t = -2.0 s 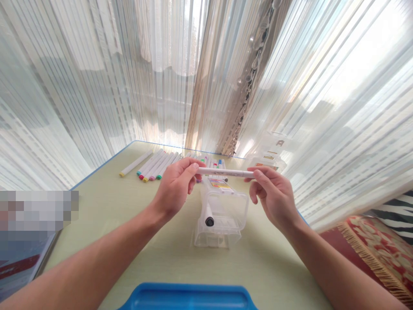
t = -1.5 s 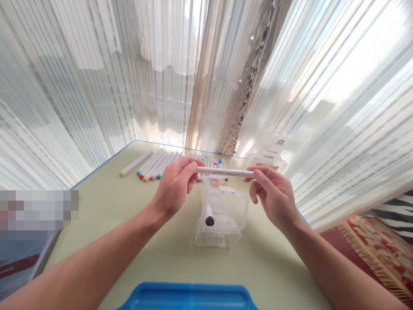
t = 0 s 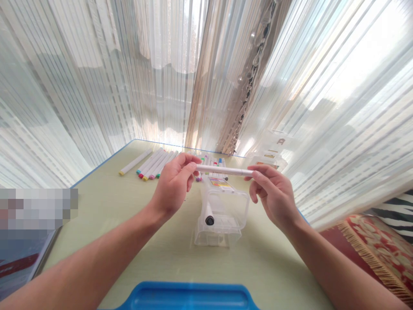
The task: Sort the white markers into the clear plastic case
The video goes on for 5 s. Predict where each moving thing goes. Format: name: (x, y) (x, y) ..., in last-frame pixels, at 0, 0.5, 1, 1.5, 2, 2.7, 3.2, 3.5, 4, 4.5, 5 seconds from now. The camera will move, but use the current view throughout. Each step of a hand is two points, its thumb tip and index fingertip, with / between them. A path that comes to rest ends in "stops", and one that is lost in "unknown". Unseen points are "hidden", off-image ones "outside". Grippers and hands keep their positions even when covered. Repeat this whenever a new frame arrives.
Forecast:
left hand: (197, 164)/(200, 164) (197, 165)/(200, 165) (209, 170)/(202, 167) (207, 168)/(203, 170) (201, 164)/(203, 166) (198, 162)/(202, 165) (214, 175)/(203, 172) (216, 175)/(205, 170) (204, 163)/(207, 166) (202, 164)/(206, 168) (201, 164)/(204, 170)
right hand: (253, 172)/(249, 171) (250, 173)/(248, 172) (247, 176)/(250, 174) (248, 174)/(251, 176) (257, 168)/(251, 169) (260, 168)/(252, 167) (244, 178)/(249, 178) (250, 171)/(248, 176) (255, 168)/(249, 174) (255, 169)/(248, 173) (258, 166)/(247, 172)

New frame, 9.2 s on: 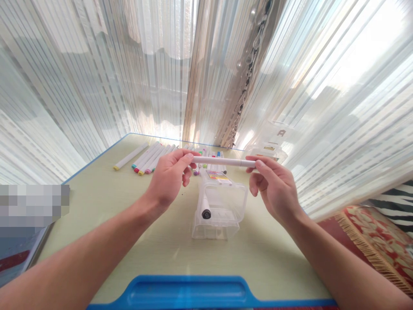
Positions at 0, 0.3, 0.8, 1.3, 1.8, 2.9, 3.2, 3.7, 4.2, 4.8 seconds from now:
left hand: (195, 157)/(201, 160) (193, 157)/(199, 159) (193, 156)/(198, 160) (193, 158)/(198, 159) (192, 160)/(197, 159) (193, 160)/(197, 158) (193, 160)/(197, 158) (199, 157)/(201, 154) (192, 162)/(215, 154) (193, 163)/(218, 156)
right hand: (256, 162)/(247, 160) (258, 160)/(248, 160) (257, 160)/(249, 162) (257, 162)/(250, 162) (255, 164)/(249, 162) (253, 162)/(248, 162) (254, 163)/(249, 162) (245, 166)/(242, 166) (236, 172)/(232, 174) (238, 172)/(232, 174)

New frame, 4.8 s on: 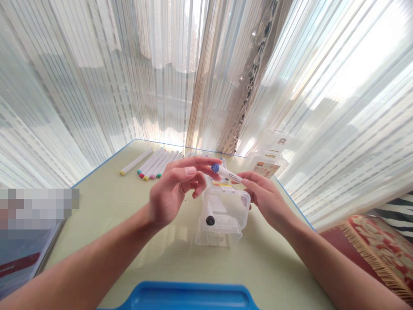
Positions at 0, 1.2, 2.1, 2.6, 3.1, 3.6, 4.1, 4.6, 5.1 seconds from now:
white marker with blue ends: (227, 173) (220, 170) (218, 168) (220, 168) (222, 173) (220, 171) (220, 169) (222, 170) (227, 169)
left hand: (199, 171)/(223, 164) (204, 163)/(207, 160) (203, 162)/(200, 160) (204, 163)/(200, 161) (215, 170)/(211, 165) (208, 167)/(206, 161) (198, 166)/(199, 163) (200, 168)/(201, 166) (203, 165)/(202, 167)
right hand: (240, 179)/(235, 180) (241, 177)/(237, 179) (241, 175)/(239, 177) (243, 175)/(240, 175) (238, 180)/(235, 180) (238, 179)/(235, 180) (254, 185)/(243, 172) (262, 188)/(248, 171) (254, 179)/(249, 167)

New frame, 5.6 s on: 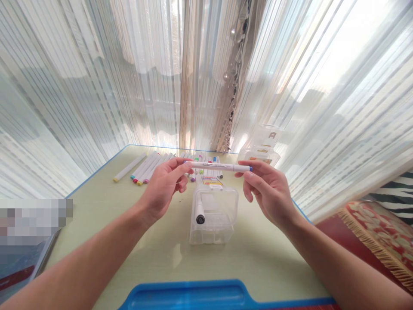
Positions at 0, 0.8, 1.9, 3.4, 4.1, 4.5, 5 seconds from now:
white marker with blue ends: (221, 166) (218, 169) (223, 169) (231, 167) (224, 164) stops
left hand: (195, 164)/(194, 165) (195, 169)/(195, 165) (195, 161)/(192, 177) (184, 156)/(192, 167) (190, 162)/(195, 159) stops
right hand: (244, 173)/(239, 165) (240, 177)/(237, 167) (244, 173)/(239, 167) (266, 172)/(258, 164) (250, 173)/(249, 160) (248, 174)/(247, 165) (249, 175)/(247, 165)

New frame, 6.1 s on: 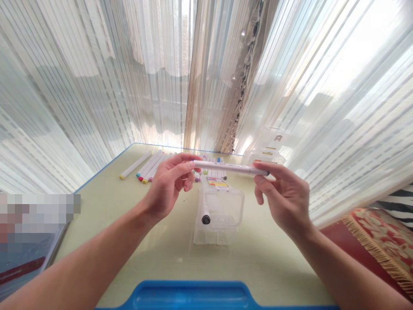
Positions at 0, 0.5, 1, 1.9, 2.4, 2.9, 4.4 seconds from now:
white marker with blue ends: (230, 168) (232, 168) (230, 169) hidden hidden (268, 205) (217, 216)
left hand: (197, 164)/(202, 162) (197, 164)/(202, 165) (197, 158)/(195, 175) (190, 159)/(199, 172) (190, 161)/(199, 173) stops

